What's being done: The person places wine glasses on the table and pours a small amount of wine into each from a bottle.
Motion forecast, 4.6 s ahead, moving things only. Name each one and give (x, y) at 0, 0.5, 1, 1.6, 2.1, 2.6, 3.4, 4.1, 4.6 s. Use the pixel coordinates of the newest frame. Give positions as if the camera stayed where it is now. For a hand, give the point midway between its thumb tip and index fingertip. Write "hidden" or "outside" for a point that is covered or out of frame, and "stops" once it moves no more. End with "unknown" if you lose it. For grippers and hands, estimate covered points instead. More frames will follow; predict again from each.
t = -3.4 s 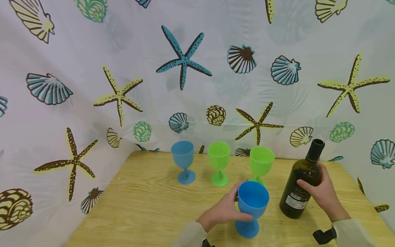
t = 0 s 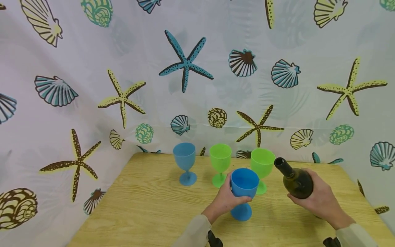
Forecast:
dark green wine bottle: (301, 187) (303, 187) (307, 190) (309, 188) (310, 185) (310, 185) (311, 183) stops

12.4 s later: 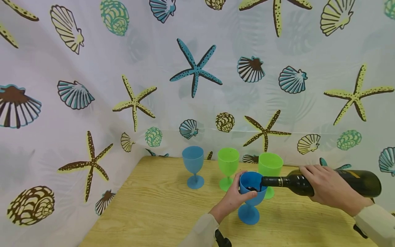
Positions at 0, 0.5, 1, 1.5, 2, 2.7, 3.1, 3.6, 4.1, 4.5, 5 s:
dark green wine bottle: (323, 183) (324, 183) (324, 183) (324, 183) (324, 183) (323, 186) (320, 193) (317, 198) (317, 199) (323, 201) (322, 196)
right hand: (282, 177) (283, 177) (283, 177) (283, 177) (282, 177) (282, 179) (280, 184) (279, 187) (280, 188) (285, 189) (291, 179)

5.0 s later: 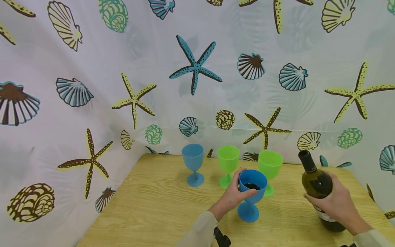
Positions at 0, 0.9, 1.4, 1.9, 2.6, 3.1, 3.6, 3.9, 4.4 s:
bright blue plastic goblet: (252, 195) (252, 195) (252, 195) (252, 195) (246, 195) (230, 196) (210, 194) (200, 192) (184, 187)
dark green wine bottle: (322, 193) (309, 190) stops
left hand: (235, 172) (235, 172) (236, 172) (237, 173) (232, 174) (217, 176) (199, 174) (190, 172) (174, 168)

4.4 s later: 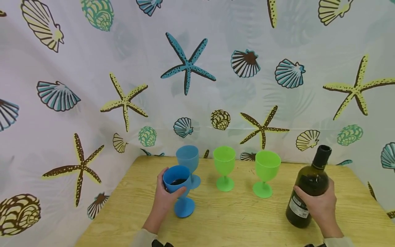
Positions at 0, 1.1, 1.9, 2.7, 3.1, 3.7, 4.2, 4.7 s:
bright blue plastic goblet: (179, 191) (153, 175) (154, 170) (152, 168) stops
left hand: (168, 171) (145, 158) (145, 153) unknown

